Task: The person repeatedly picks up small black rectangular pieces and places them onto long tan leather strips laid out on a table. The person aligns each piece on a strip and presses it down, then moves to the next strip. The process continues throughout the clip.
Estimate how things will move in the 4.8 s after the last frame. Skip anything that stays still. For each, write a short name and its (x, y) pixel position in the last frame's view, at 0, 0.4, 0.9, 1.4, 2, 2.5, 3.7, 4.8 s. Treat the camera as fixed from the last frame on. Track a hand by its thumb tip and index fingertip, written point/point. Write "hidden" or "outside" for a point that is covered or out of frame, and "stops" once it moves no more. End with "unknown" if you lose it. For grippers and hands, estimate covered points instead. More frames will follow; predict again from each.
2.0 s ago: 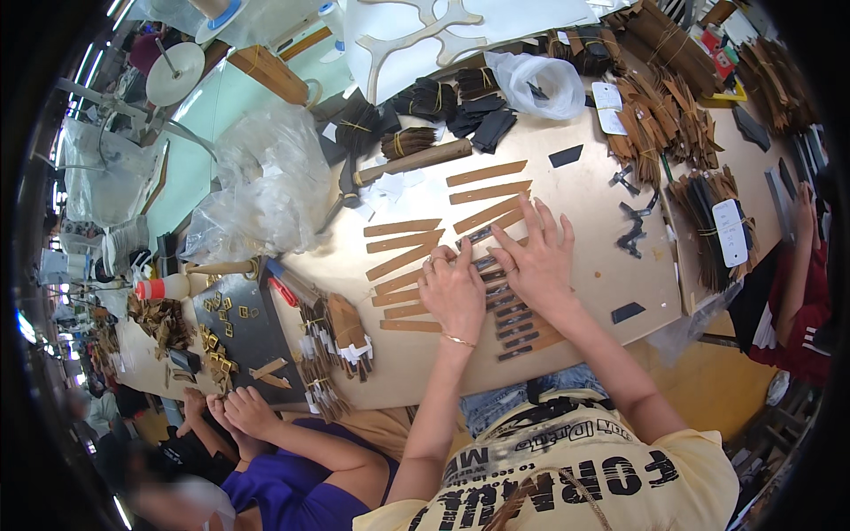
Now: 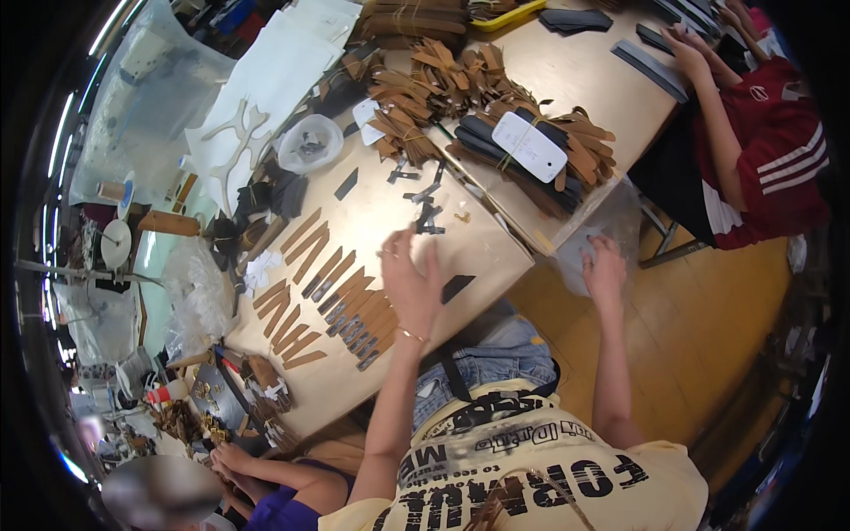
small black rectangular piece: hidden hidden (421, 213) (398, 220) (393, 220) (604, 233) hidden hidden
translucent plastic waste bag: (595, 243) (599, 245) (599, 245) (599, 245) (599, 245) (610, 239) (574, 255) (590, 256)
left hand: (430, 245)/(411, 228) (407, 225)/(404, 223) (436, 231)/(430, 224) (397, 220)/(396, 216) (391, 213)/(394, 213) (596, 256)/(601, 244) (565, 316)/(568, 305) (496, 351)/(498, 337)
right hand: (587, 241)/(593, 229) (492, 257)/(501, 247) (473, 204)/(477, 194) (469, 173)/(461, 164) (491, 181)/(492, 177) (599, 255)/(601, 249) (591, 239)/(596, 233) (629, 267)/(621, 257)

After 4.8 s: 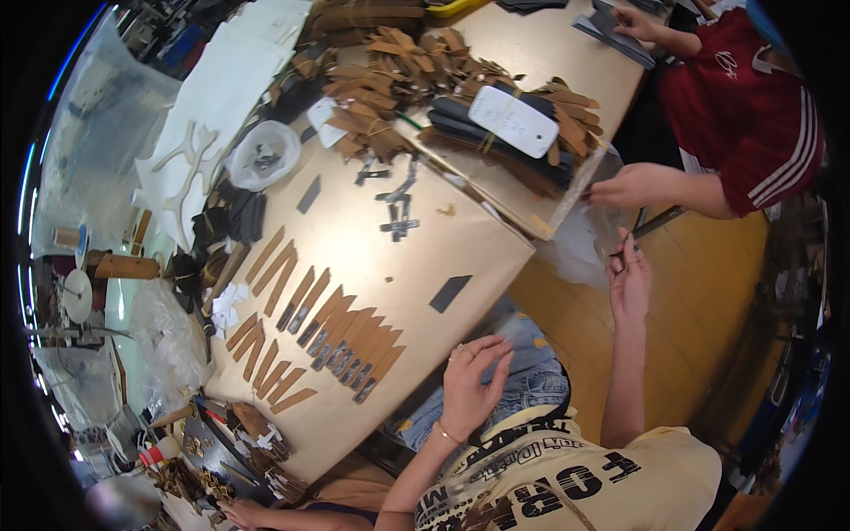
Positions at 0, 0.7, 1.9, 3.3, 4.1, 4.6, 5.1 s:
small black rectangular piece: hidden (403, 298) (477, 277) (245, 320) (265, 302) stops
small black rectangular piece: hidden (452, 259) (386, 267) stops
translucent plastic waste bag: (584, 236) (572, 251) stops
left hand: (508, 356)/(507, 340) (409, 305)/(412, 301) (478, 292)/(477, 288) (270, 329)/(260, 318) (283, 305)/(275, 303) (288, 318)/(279, 304) (284, 330)/(274, 311)
right hand: (628, 240)/(617, 231) (456, 244)/(437, 244) (617, 205)/(613, 200) (281, 301)/(277, 276) (295, 285)/(287, 259) (302, 294)/(290, 286) (364, 261)/(353, 231)

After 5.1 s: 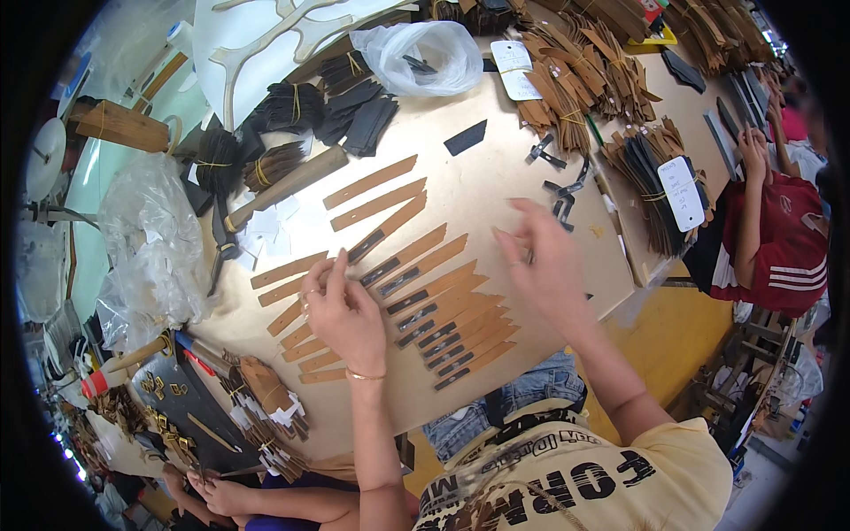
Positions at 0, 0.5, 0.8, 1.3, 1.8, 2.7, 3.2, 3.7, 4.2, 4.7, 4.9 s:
small black rectangular piece: (526, 260) (522, 262) (508, 288) (412, 262) (365, 239) (340, 256) (369, 263) (381, 289) (399, 281) (423, 265) (410, 271)
left hand: (348, 280)/(345, 253) (485, 282)/(485, 257) (495, 286)/(494, 267) (399, 263)/(396, 258) (357, 240)/(359, 242) (324, 261)/(328, 261) (348, 258)/(347, 249) (397, 293)/(408, 294) (418, 285)/(415, 292) (434, 272)/(428, 282) (418, 273)/(419, 283)
right hand: (502, 240)/(508, 205) (535, 278)/(556, 222) (527, 298)/(526, 227) (426, 255)/(422, 249) (373, 236)/(374, 231) (411, 226)/(420, 230) (387, 259)/(381, 252) (440, 286)/(420, 278) (445, 287)/(435, 267) (462, 267)/(462, 253) (491, 243)/(492, 235)

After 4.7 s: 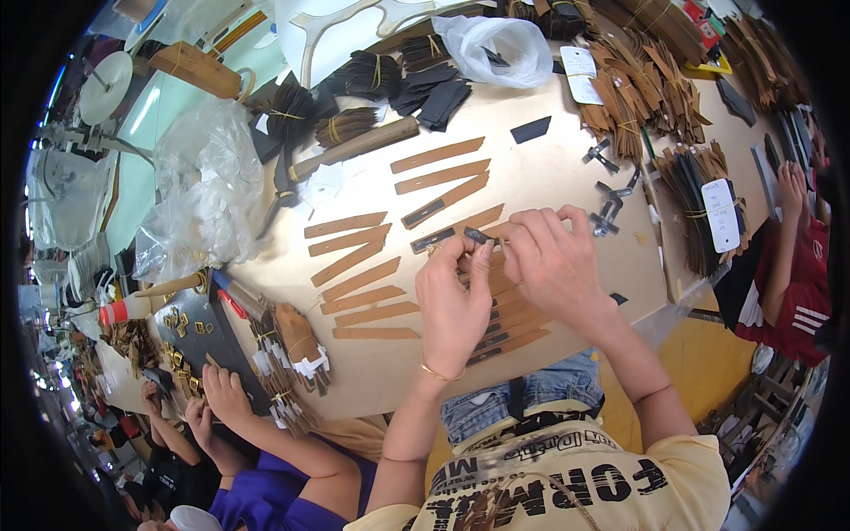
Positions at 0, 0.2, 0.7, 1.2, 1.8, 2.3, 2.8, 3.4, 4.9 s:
small black rectangular piece: (478, 236) (465, 240) (523, 210) (557, 158) stops
small black rectangular piece: (604, 162) (604, 162) (604, 162) (609, 163) (538, 224) (414, 191) (412, 184) (407, 184) (416, 179)
left hand: (486, 246)/(478, 256) (472, 244)/(469, 255) (507, 235)/(494, 213) (507, 250)/(501, 227) (523, 226)/(518, 215) (405, 196)/(397, 200) (409, 195)/(400, 198) (403, 211)/(409, 193) (546, 217)/(546, 208)
right hand: (513, 246)/(515, 231) (543, 228)/(544, 220) (532, 239)/(537, 227) (607, 199)/(606, 164) (541, 238)/(546, 150) (439, 182)/(436, 141) (440, 179)/(450, 141) (447, 197)/(427, 177) (574, 200)/(604, 158)

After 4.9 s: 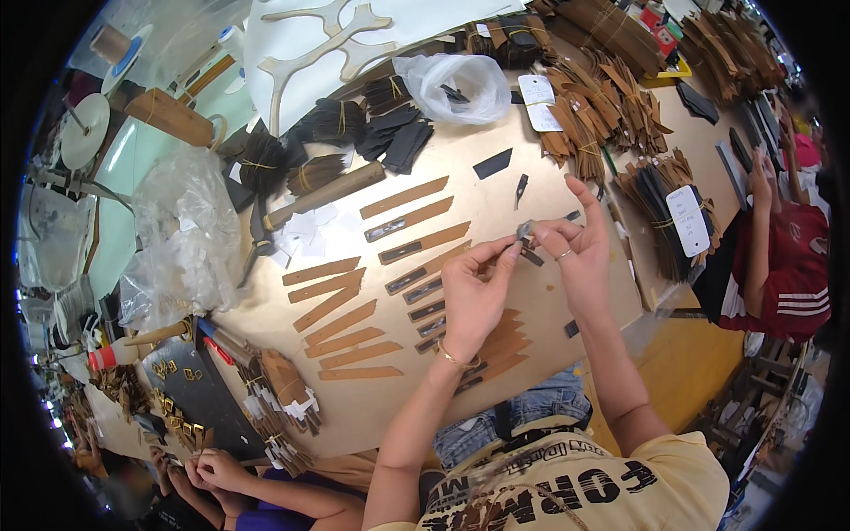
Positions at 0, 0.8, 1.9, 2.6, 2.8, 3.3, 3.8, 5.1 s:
small black rectangular piece: (525, 232) (446, 252) (402, 215) (404, 215) (403, 216) (401, 216) (398, 214) (387, 211)
left hand: (513, 248)/(512, 239) (438, 258)/(437, 251) (389, 220)/(389, 217) (391, 221)/(386, 228) (388, 220)/(383, 228) (387, 220)/(382, 228) (383, 232)/(381, 217) (395, 382)/(352, 363)
right hand: (539, 230)/(566, 184) (469, 252)/(454, 249) (417, 214)/(411, 181) (414, 211)/(424, 182) (418, 210)/(428, 173) (415, 209)/(429, 168) (413, 216)/(412, 193) (593, 264)/(596, 250)

